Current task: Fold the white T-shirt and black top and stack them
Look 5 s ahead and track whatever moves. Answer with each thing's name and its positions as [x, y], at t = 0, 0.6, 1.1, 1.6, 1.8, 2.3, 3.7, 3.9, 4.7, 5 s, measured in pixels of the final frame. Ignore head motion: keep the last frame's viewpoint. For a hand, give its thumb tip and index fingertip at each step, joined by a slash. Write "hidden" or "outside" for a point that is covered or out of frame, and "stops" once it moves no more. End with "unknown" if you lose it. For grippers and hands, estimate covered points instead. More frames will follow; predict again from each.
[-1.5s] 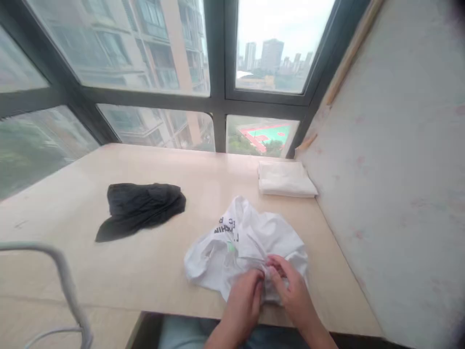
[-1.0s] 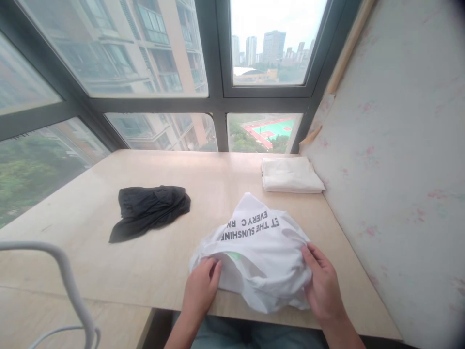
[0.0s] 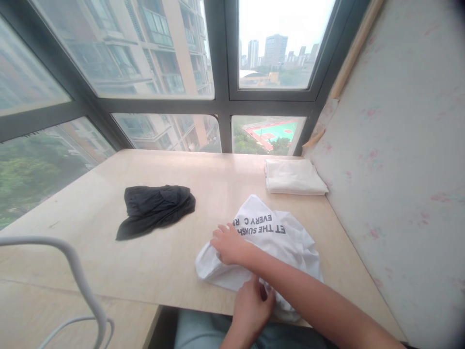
white sleeveless T-shirt with black lettering: [262, 250] [256, 245] [258, 247] [258, 249] [260, 246] [262, 243] hidden [228, 182] [232, 225] [232, 231]
left hand: [271, 292]/[267, 285] [210, 235]/[209, 245] [228, 248]/[223, 252] [217, 241]/[214, 245] [216, 231]/[216, 225] [209, 219]/[214, 212] unknown
right hand: [217, 252]/[214, 245] [285, 191]/[270, 194] [290, 232]/[281, 224] [278, 211]/[274, 211] [283, 202]/[283, 203] [308, 203]/[287, 196] unknown

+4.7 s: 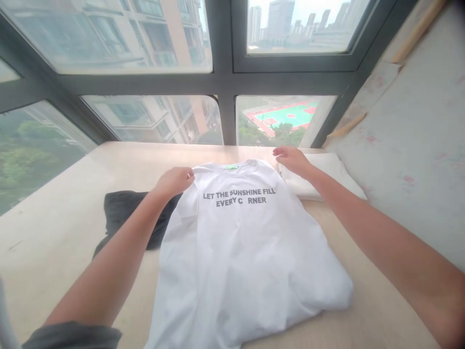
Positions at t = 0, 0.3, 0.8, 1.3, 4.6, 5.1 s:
white sleeveless T-shirt with black lettering: [241, 247] [241, 251] [243, 252] [244, 265] [236, 201] [239, 229]
left hand: [194, 177]/[193, 179] [188, 216]/[191, 213] [167, 262]/[154, 245] [158, 341]/[149, 304] [118, 167]/[126, 177] unknown
right hand: [280, 160]/[273, 153] [306, 196]/[301, 190] [345, 271]/[330, 267] [351, 289]/[337, 282] unknown

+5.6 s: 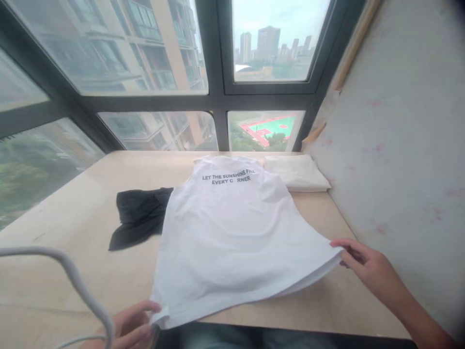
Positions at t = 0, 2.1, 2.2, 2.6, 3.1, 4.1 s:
white sleeveless T-shirt with black lettering: [232, 236] [227, 239] [227, 239] [227, 232] [226, 225] [227, 223]
right hand: [339, 251]/[331, 247] [321, 277]/[313, 276] [309, 248]/[302, 249] [241, 185]/[241, 177] [235, 166]/[238, 161] [238, 185]/[241, 177]

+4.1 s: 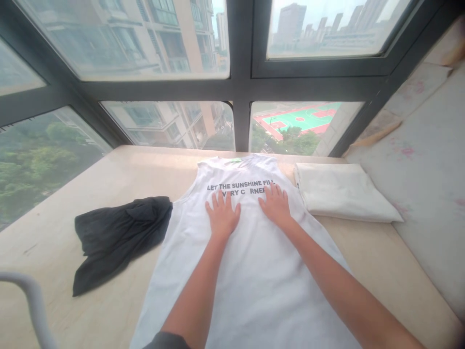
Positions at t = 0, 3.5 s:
white sleeveless T-shirt with black lettering: [246, 250] [252, 287]
right hand: [260, 199]/[264, 188] [415, 342]/[398, 337]

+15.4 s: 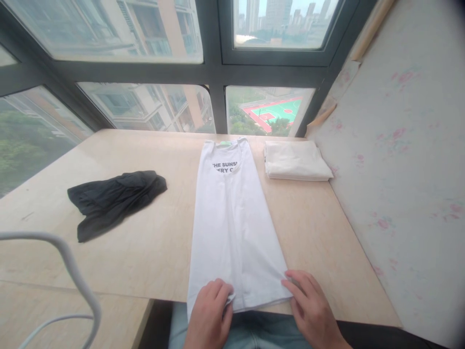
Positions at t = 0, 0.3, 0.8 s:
right hand: [300, 298]/[281, 286] [271, 270]/[258, 265] [226, 178]/[225, 175]

